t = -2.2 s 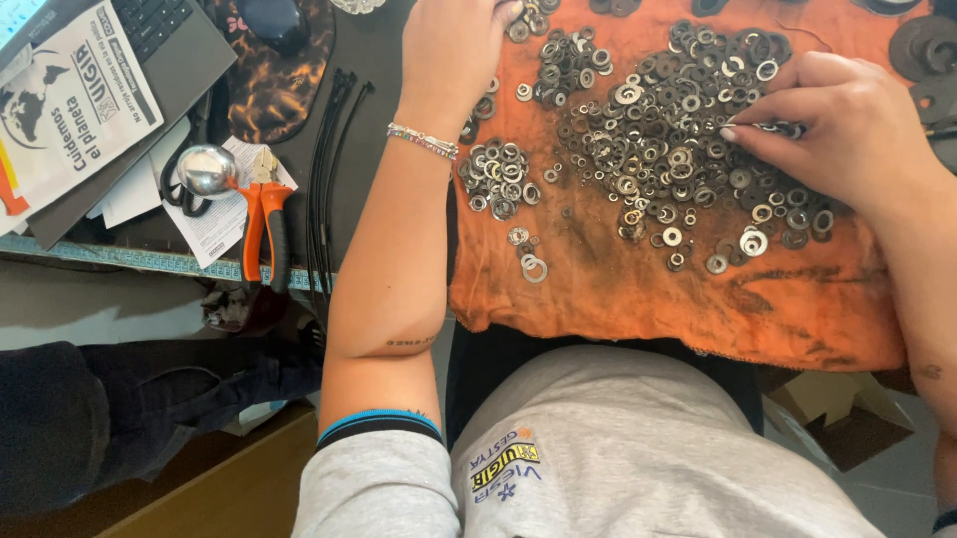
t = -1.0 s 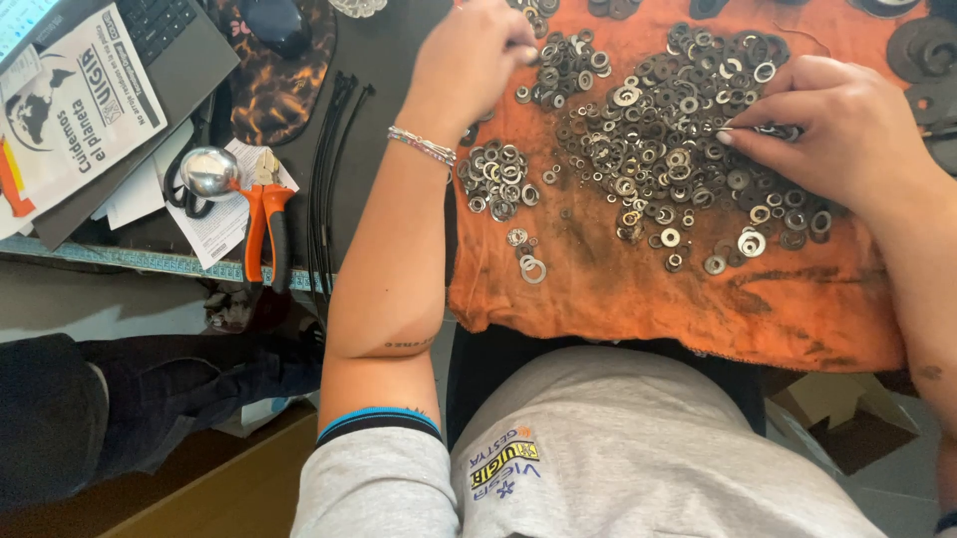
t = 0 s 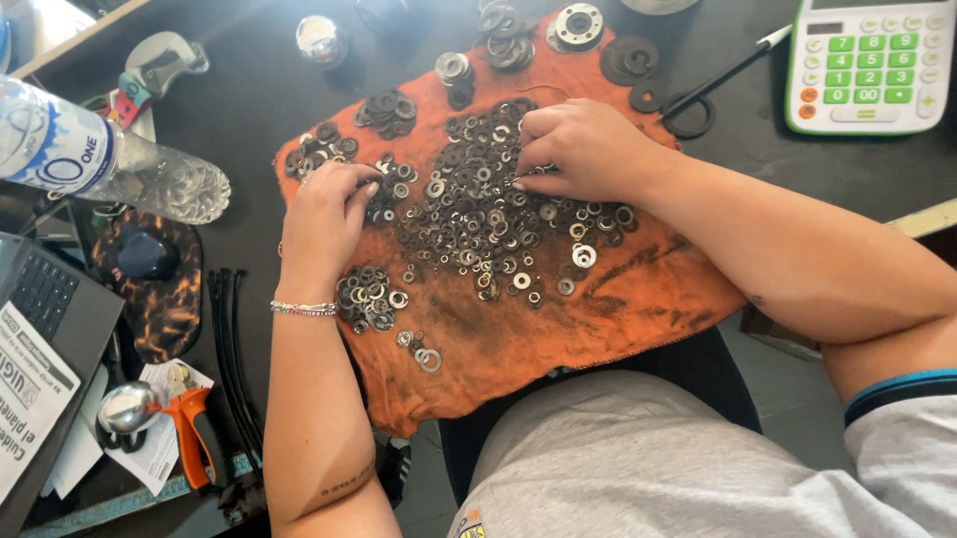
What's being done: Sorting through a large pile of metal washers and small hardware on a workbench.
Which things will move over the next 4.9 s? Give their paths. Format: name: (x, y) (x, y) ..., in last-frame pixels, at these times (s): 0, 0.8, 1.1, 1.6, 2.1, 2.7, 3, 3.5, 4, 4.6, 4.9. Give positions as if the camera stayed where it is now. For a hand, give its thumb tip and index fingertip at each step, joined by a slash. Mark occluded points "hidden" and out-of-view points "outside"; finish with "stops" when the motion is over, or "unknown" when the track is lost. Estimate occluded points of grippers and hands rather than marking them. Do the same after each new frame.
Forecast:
left hand: (366, 185)/(377, 180) (435, 215)/(428, 195) (434, 219)/(426, 194) (434, 218)/(428, 195) (432, 216)/(426, 193) (430, 217)/(425, 196) (432, 218)/(427, 196) (435, 219)/(431, 197) (434, 218)/(430, 197) (481, 219)/(479, 196) (485, 210)/(478, 201)
right hand: (520, 185)/(530, 177) (530, 150)/(541, 140) (559, 101)/(570, 99) (535, 179)/(534, 167) (559, 184)/(555, 179) (591, 203)/(592, 207) (536, 186)/(539, 180) (537, 202)/(542, 193) (545, 271)/(547, 266) (531, 169)/(538, 157) (533, 175)/(541, 168)

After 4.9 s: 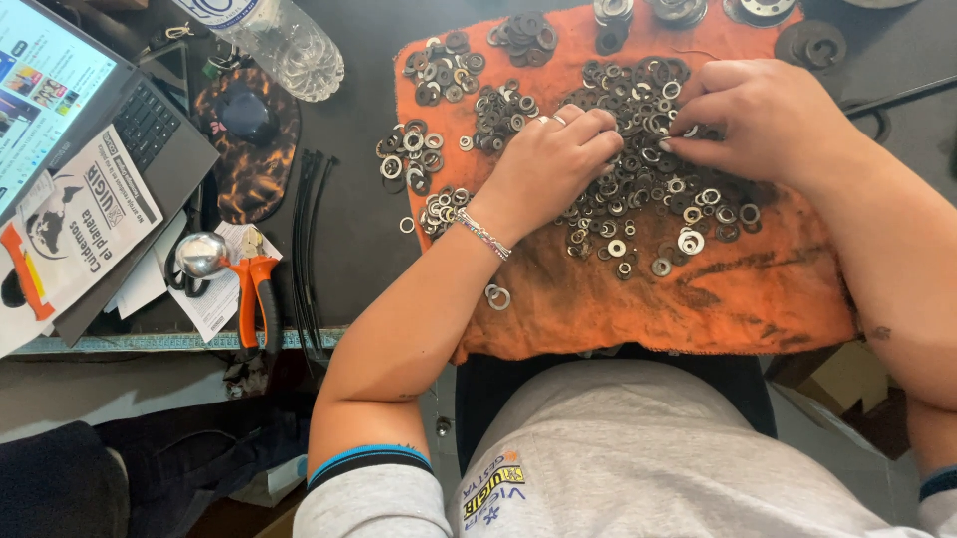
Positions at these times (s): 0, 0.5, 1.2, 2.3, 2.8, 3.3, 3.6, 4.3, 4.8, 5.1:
left hand: (608, 162)/(606, 150) (638, 156)/(624, 153) (661, 147)/(664, 151) (425, 90)/(426, 99) (477, 128)/(474, 136) (446, 213)/(452, 200) (461, 160)/(461, 161) (553, 126)/(560, 114) (667, 93)/(665, 71) (655, 83)/(664, 70)
right hand: (667, 142)/(679, 136) (670, 133)/(680, 126) (690, 102)/(696, 96) (693, 104)/(706, 95) (698, 101)/(709, 88) (697, 104)/(709, 87) (703, 91)/(721, 80) (703, 89)/(714, 83) (704, 84)/(717, 77) (705, 82)/(720, 78)

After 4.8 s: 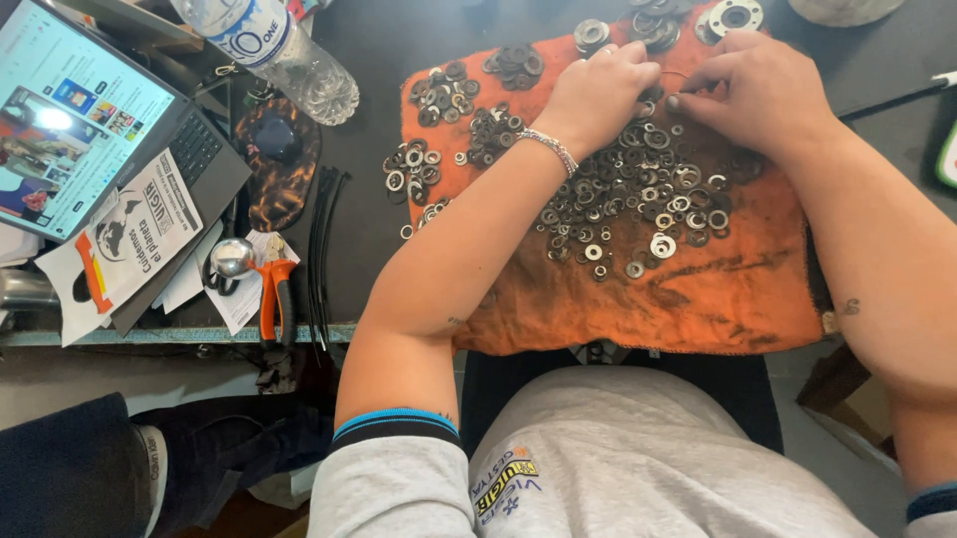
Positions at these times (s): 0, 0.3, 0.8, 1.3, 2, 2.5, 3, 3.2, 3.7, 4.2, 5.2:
left hand: (643, 111)/(638, 92) (628, 102)/(634, 91) (431, 239)/(426, 234) (512, 196)/(506, 176) (605, 97)/(614, 95) (611, 113)/(618, 101) (440, 220)/(434, 222) (426, 247)/(432, 229) (474, 267)/(473, 237) (479, 317)/(457, 274) (464, 300)/(470, 287)

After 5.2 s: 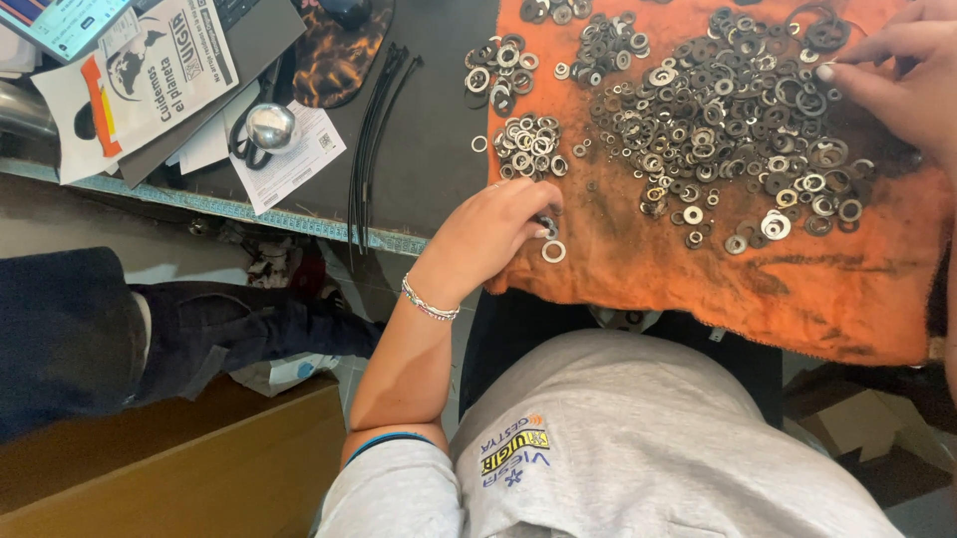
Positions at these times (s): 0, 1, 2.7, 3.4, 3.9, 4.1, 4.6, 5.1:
left hand: (536, 230)/(550, 217) (553, 230)/(561, 234) (659, 95)/(670, 74) (768, 194)/(786, 196) (721, 154)/(734, 141) (580, 135)/(589, 116) (516, 90)/(527, 69) (511, 163)/(527, 122)

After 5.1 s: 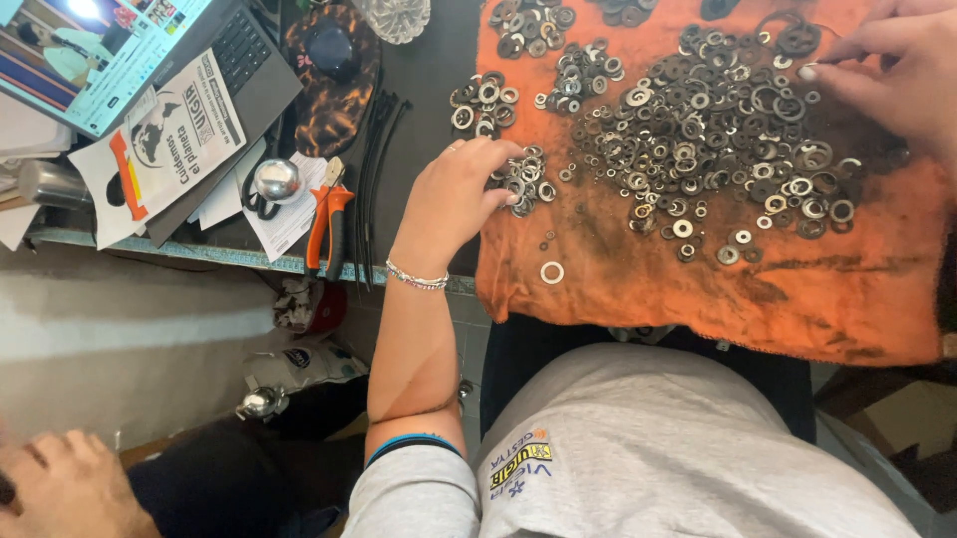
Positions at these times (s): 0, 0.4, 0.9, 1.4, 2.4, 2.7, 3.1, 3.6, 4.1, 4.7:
left hand: (507, 199)/(518, 159) (507, 200)/(504, 190) (514, 31)/(504, 22) outside (671, 114)/(669, 112) (611, 48)/(596, 33) (499, 28)/(502, 5) (487, 2)/outside outside outside
right hand: (803, 65)/(823, 56) (797, 64)/(818, 55) (794, 65)/(816, 53) (805, 75)/(822, 60) (765, 117)/(772, 111) (764, 114)/(781, 107) stops

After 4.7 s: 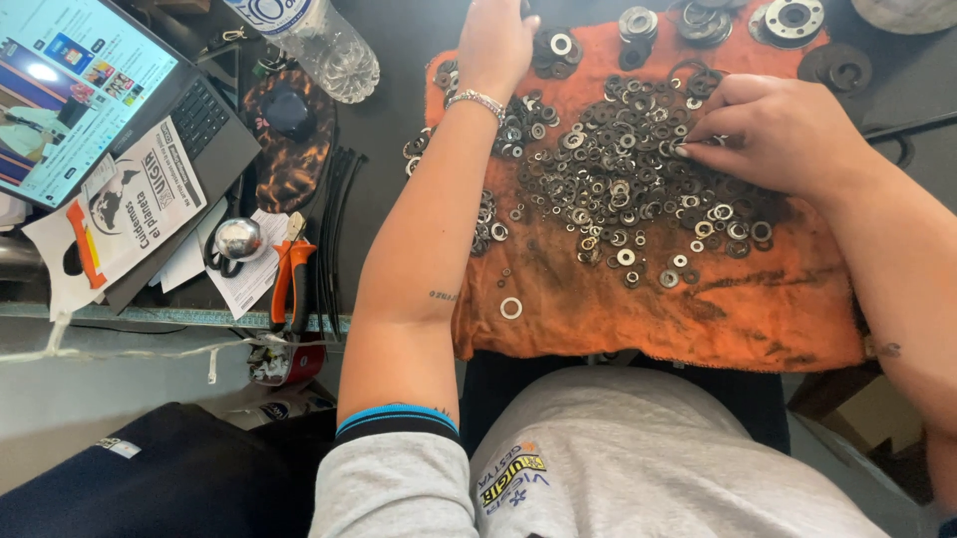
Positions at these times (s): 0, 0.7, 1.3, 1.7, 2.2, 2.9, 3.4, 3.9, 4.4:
left hand: (532, 20)/(525, 3) (580, 122)/(589, 67) (579, 144)/(571, 118) (599, 157)/(590, 115) (596, 158)/(591, 119) (592, 168)/(595, 126) (604, 182)/(589, 149) (610, 211)/(615, 177) (598, 196)/(612, 143)
right hand: (689, 148)/(701, 142) (714, 111)/(727, 104) (673, 145)/(688, 143) (700, 139)/(713, 132) (694, 155)/(704, 149) (679, 132)/(688, 128) (670, 170)/(676, 161) (667, 194)/(669, 188) (650, 199)/(655, 192)

